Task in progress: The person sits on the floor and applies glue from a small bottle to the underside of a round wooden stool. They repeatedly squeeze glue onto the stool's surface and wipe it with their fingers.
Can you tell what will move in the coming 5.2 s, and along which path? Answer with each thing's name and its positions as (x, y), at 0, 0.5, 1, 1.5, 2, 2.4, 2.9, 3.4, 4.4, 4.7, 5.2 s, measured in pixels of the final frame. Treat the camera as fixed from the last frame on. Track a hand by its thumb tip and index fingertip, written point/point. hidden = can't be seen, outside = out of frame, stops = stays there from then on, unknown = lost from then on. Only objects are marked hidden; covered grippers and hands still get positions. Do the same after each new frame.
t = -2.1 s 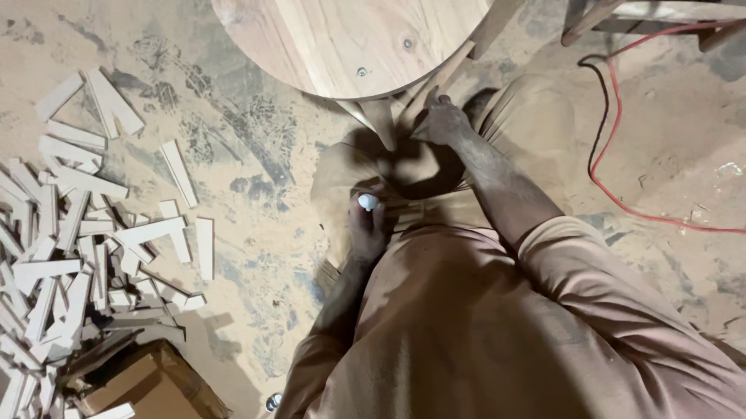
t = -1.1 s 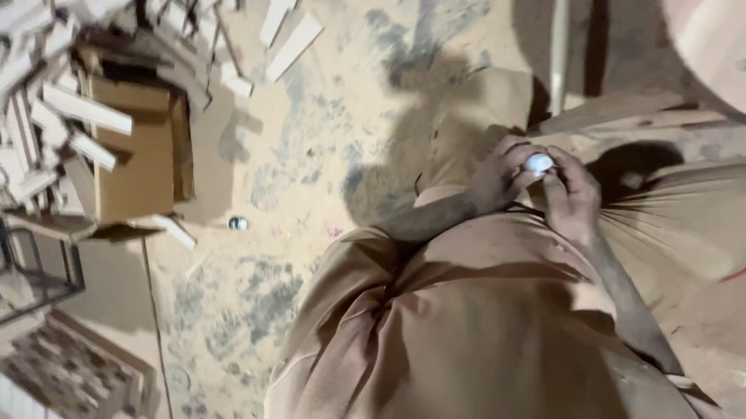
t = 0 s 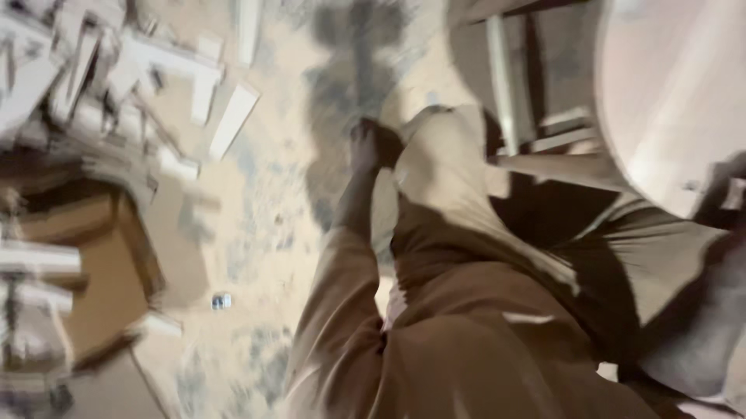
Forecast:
small white plastic glue bottle: (677, 208) outside outside outside outside outside outside outside outside outside outside
left hand: (392, 135)/(385, 118) (403, 120)/(403, 110) (367, 121)/(368, 119) (403, 57)/(401, 64) (642, 125)/(652, 120) (630, 121)/(643, 113) (662, 34)/(675, 23) (639, 31)/outside (581, 171)/(663, 135) (612, 181)/(677, 135) (616, 190)/(660, 129)
right hand: (722, 195)/outside outside outside outside outside outside outside outside outside stops

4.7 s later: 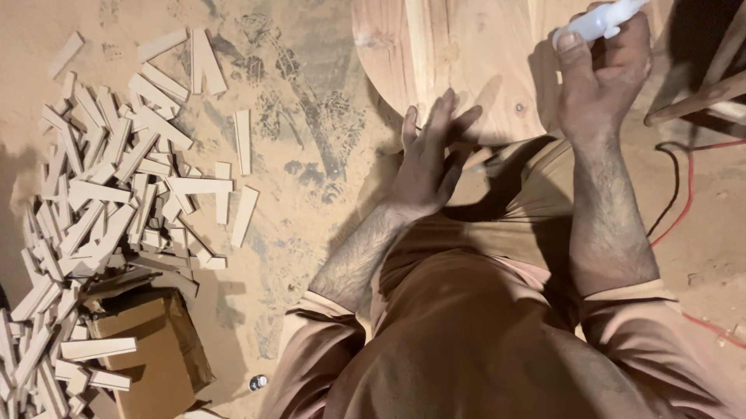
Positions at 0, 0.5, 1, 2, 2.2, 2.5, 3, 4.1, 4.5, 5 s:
small white plastic glue bottle: (597, 22) (603, 19) (605, 17) (563, 102) (560, 102) (561, 106) (557, 104) (555, 102) (552, 102) (547, 101)
left hand: (460, 151)/(446, 101) (467, 156)/(452, 104) (469, 158)/(456, 107) (456, 207)/(456, 197) (454, 204)/(455, 195) stops
right hand: (568, 29)/(589, 20) (571, 30)/(595, 14) (575, 28)/(594, 18) (548, 115)/(559, 96) (546, 113)/(559, 96) (548, 117)/(558, 99) (547, 115)/(552, 100) (548, 113)/(550, 100) (545, 113)/(547, 100) (540, 113)/(542, 101)

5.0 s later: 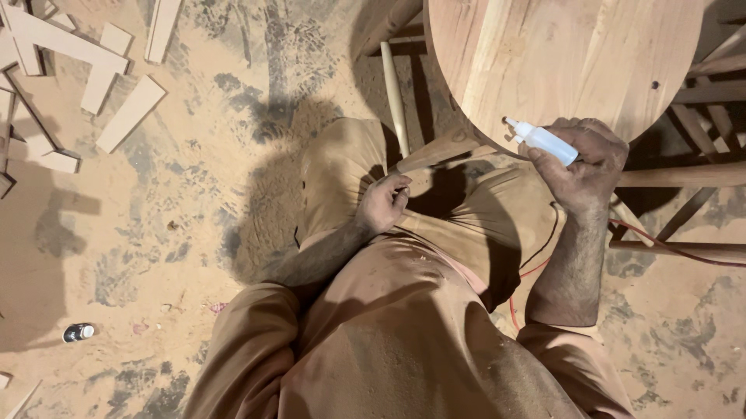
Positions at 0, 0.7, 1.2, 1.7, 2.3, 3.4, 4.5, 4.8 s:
small white plastic glue bottle: (544, 142) (579, 130) (586, 130) (593, 129) (601, 129) (594, 128) (581, 122) (580, 122)
left hand: (406, 190)/(407, 180) (401, 191)/(406, 183) (401, 191)/(403, 186) (399, 192)/(403, 187) (352, 168)/(356, 162) (486, 56)/(510, 42) (479, 113)/(487, 95) (477, 120)/(487, 102)
right hand: (533, 149)/(540, 140) (570, 146)/(575, 129) (575, 145)/(581, 128) (578, 147)/(585, 129) (586, 148)/(589, 128) (582, 147)/(578, 129) (569, 141)/(566, 122) (568, 139)/(565, 122)

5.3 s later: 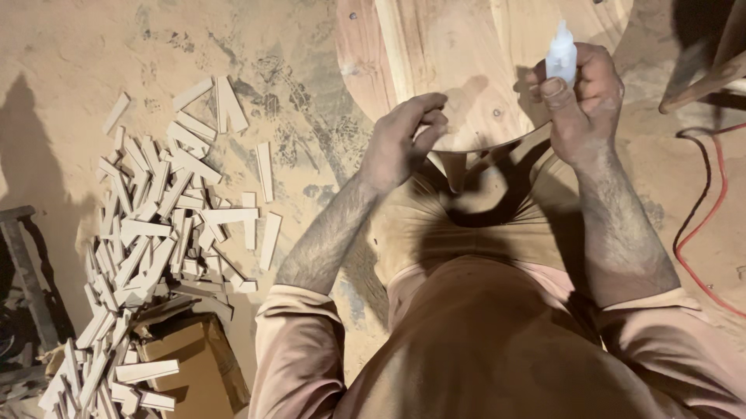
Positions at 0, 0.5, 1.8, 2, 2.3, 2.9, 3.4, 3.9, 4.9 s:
small white plastic glue bottle: (562, 57) (562, 56) (567, 52) (552, 62) (543, 71) (545, 69) (530, 100) stops
left hand: (442, 127)/(438, 99) (425, 167)/(420, 106) (437, 161)/(427, 120) (438, 154)/(413, 121) (447, 151)/(425, 106) (465, 150)/(452, 100) (450, 195)/(445, 181) (470, 210)/(469, 200) (472, 208)/(471, 198)
right hand: (549, 82)/(555, 63) (550, 82)/(557, 62) (553, 79)/(563, 61) (539, 83)/(551, 68) (533, 94)/(544, 76) (533, 89)/(546, 71) (524, 112)/(529, 98) (519, 117)/(529, 103) (522, 116)/(528, 105)

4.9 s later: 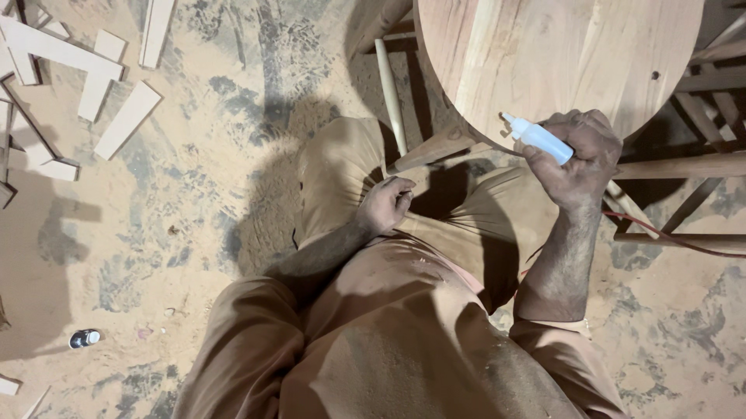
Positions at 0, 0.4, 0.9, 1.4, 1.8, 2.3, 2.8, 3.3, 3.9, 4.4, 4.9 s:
small white plastic glue bottle: (540, 139) (539, 137) (545, 137) (566, 133) (557, 125) (550, 127) (546, 123) (539, 120) stops
left hand: (409, 195)/(411, 185) (409, 195)/(412, 186) (407, 196)/(411, 186) (391, 154)/(392, 146) (459, 68)/(482, 40) (458, 53)/(495, 41) (468, 62)/(489, 51) (481, 112)/(491, 99) (428, 154)/(443, 102) (448, 159)/(466, 114) (447, 165)/(472, 114)
right hand: (526, 144)/(538, 138) (528, 144)/(538, 136) (533, 145)/(543, 136) (555, 145)/(560, 134) (546, 138)/(553, 127) (539, 139)/(546, 128) (534, 134)/(543, 124) (528, 129)/(539, 121) stops

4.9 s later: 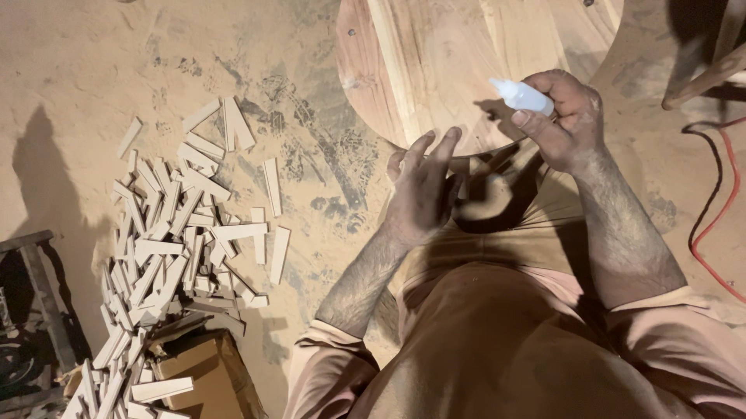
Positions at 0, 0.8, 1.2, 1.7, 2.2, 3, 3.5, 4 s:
small white plastic glue bottle: (523, 97) (530, 91) (535, 94) (531, 113) (528, 114) (530, 111) (526, 113) (578, 65)
left hand: (460, 183)/(449, 134) (448, 174)/(464, 129) (443, 185)/(419, 155) (468, 219)/(461, 203) (469, 215)/(468, 204) (472, 214)/(471, 205) (474, 215)/(472, 206) (474, 198)/(450, 172)
right hand: (515, 111)/(524, 93) (525, 108)/(533, 92) (526, 111)/(536, 96) (519, 122)/(526, 111) (518, 124)/(528, 110) (526, 122)/(531, 112) (522, 125)/(526, 112) (572, 94)/(579, 66)

